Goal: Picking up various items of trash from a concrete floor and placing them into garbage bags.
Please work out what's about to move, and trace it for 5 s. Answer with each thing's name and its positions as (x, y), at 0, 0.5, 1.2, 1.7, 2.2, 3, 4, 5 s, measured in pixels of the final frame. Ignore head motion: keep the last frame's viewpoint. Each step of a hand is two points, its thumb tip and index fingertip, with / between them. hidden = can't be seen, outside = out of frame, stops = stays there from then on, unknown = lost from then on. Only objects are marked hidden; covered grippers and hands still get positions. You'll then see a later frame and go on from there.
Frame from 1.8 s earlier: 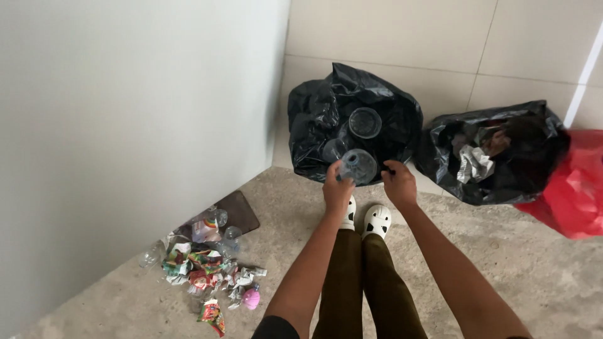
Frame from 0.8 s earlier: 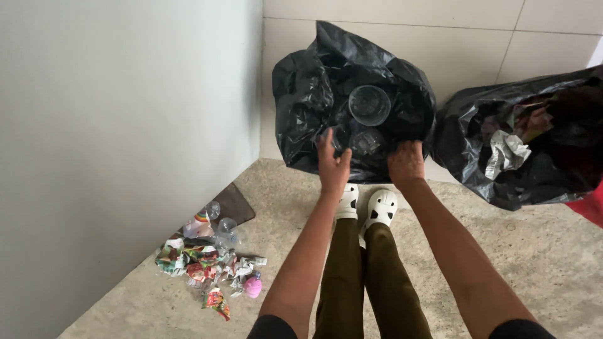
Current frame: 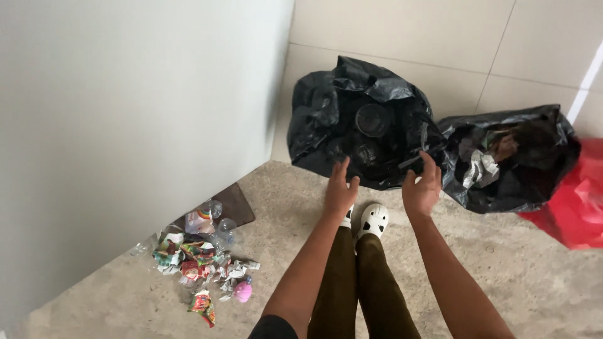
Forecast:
left hand: (358, 177)/(347, 155) (358, 201)/(350, 182) (350, 227)/(340, 206) (295, 299)/(290, 272) outside outside outside/(223, 334) (236, 331)/(243, 322)
right hand: (411, 173)/(422, 152) (401, 179)/(411, 157) (375, 218)/(379, 193) (327, 277)/(323, 250) outside/(250, 332) outside/(220, 326) (218, 303)/(211, 294) (236, 314)/(232, 309)

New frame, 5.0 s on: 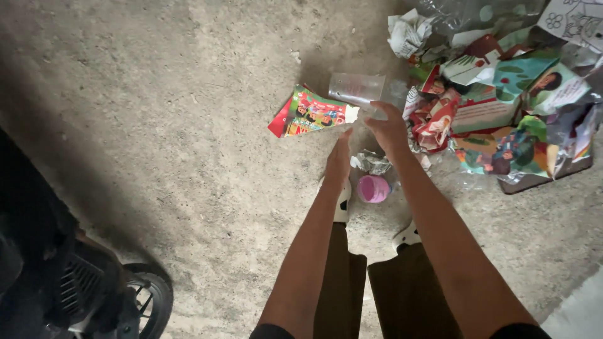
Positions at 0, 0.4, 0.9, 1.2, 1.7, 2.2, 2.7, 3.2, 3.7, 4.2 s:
clear plastic cup with red print: (357, 89) (357, 89) (357, 92) (358, 93) (361, 87) (399, 98) hidden hidden hidden hidden
left hand: (343, 138)/(351, 129) (342, 130)/(348, 124) (333, 102)/(323, 89) (331, 94)/(320, 87) (325, 110)/(320, 100) (333, 128)/(330, 114) (369, 169)/(370, 136) (378, 242)/(387, 215) (346, 309)/(369, 267) outside
right hand: (367, 120)/(372, 104) (364, 114)/(364, 110) (362, 115)/(365, 109) (361, 113)/(370, 105) (369, 116)/(384, 110) (394, 115)/(405, 102) (538, 163)/(555, 147) outside outside outside

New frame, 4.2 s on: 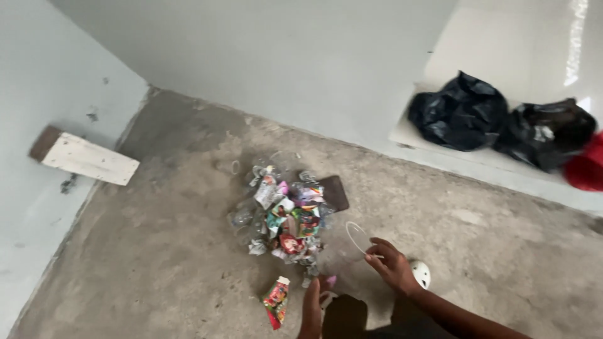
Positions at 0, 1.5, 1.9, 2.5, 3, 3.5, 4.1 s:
clear plastic cup with red print: (344, 249) (519, 79) (535, 51) (544, 22) outside outside (488, 10)
black garbage bag holding plastics: (458, 115) (458, 115) (458, 115) (458, 115) (458, 115) (468, 31) (475, 17)
left hand: (314, 283)/(323, 276) (483, 96)/(472, 101) (480, 62)/(471, 68) (478, 48)/(465, 48) (454, 38)/(446, 40) (452, 27)/(434, 25) outside
right hand: (369, 256)/(368, 254) (558, 84)/(549, 91) (563, 61)/(556, 67) (561, 30)/(557, 35) (547, 0)/(545, 5) outside (491, 19)/(492, 18)

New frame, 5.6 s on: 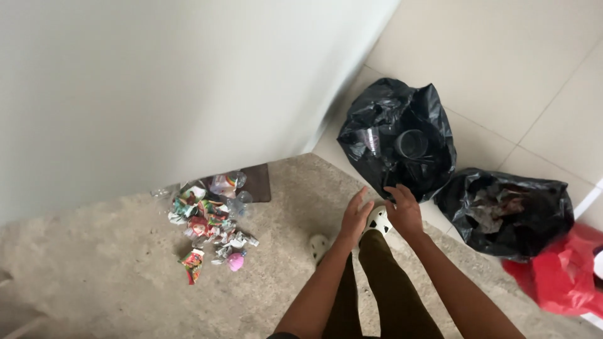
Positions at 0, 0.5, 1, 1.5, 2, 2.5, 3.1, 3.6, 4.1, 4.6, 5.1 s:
pink plastic cup: (236, 261) (236, 261) (236, 261) (236, 261) (236, 261) (236, 261) (236, 261) (236, 261) (236, 261) (259, 299) (253, 302)
left hand: (373, 200)/(366, 185) (353, 245)/(351, 230) (285, 300)/(285, 287) outside outside/(211, 338) outside/(212, 336) (240, 315)/(245, 312) (261, 306)/(263, 306) (279, 305)/(283, 304) stops
right hand: (386, 201)/(387, 186) (380, 244)/(382, 228) (312, 287)/(310, 270) (242, 321)/(236, 302) (222, 297)/(215, 282) (222, 278)/(215, 266) (240, 272)/(235, 261) (266, 275)/(263, 265) (280, 288)/(281, 278) (296, 285)/(296, 281) (286, 287)/(292, 285)

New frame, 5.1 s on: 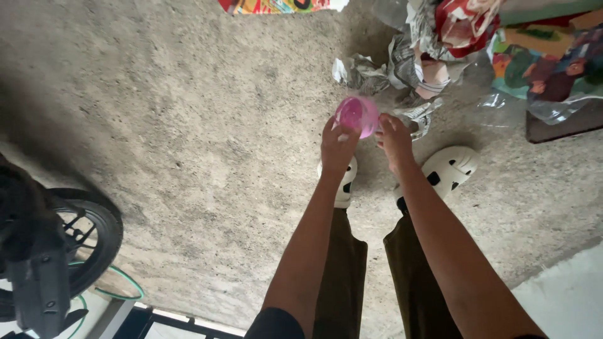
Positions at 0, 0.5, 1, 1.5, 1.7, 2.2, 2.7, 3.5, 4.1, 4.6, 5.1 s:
pink plastic cup: (357, 117) (399, 152) hidden hidden hidden hidden hidden outside outside outside outside
left hand: (358, 130)/(352, 132) (382, 146)/(352, 116) (430, 196)/(387, 139) unknown
right hand: (382, 118)/(380, 115) (385, 124)/(390, 106) (529, 197)/(503, 130) unknown

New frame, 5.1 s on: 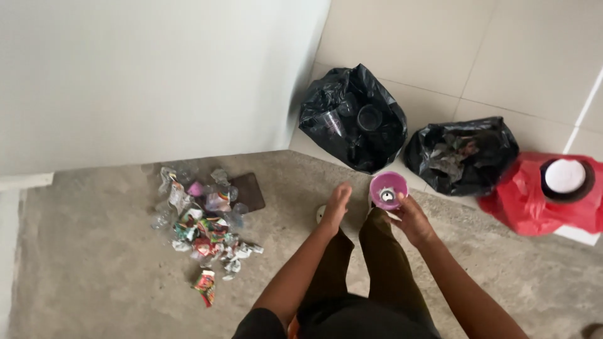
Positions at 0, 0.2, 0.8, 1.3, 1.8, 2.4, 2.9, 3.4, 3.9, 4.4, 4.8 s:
pink plastic cup: (388, 191) (392, 177) (369, 141) (346, 137) (330, 152) (330, 152) (330, 152) hidden hidden hidden hidden
black garbage bag holding plastics: (353, 119) (353, 119) (353, 119) (353, 119) (348, 117) (351, 142) stops
left hand: (348, 187)/(349, 182) (344, 177)/(343, 174) (343, 171)/(334, 165) (334, 168)/(326, 165) (331, 169)/(325, 165) (330, 176)/(324, 170) (332, 196)/(329, 189) (299, 247)/(297, 237) (251, 338)/(249, 329) outside outside
right hand: (403, 194)/(392, 189) (399, 178)/(392, 178) (379, 141)/(367, 142) (350, 133)/(351, 134) (347, 175)/(352, 163) (350, 181)/(354, 170) (341, 191)/(345, 181) (328, 231)/(330, 221) (278, 288)/(281, 275) (259, 324)/(260, 312) (248, 326)/(251, 315)

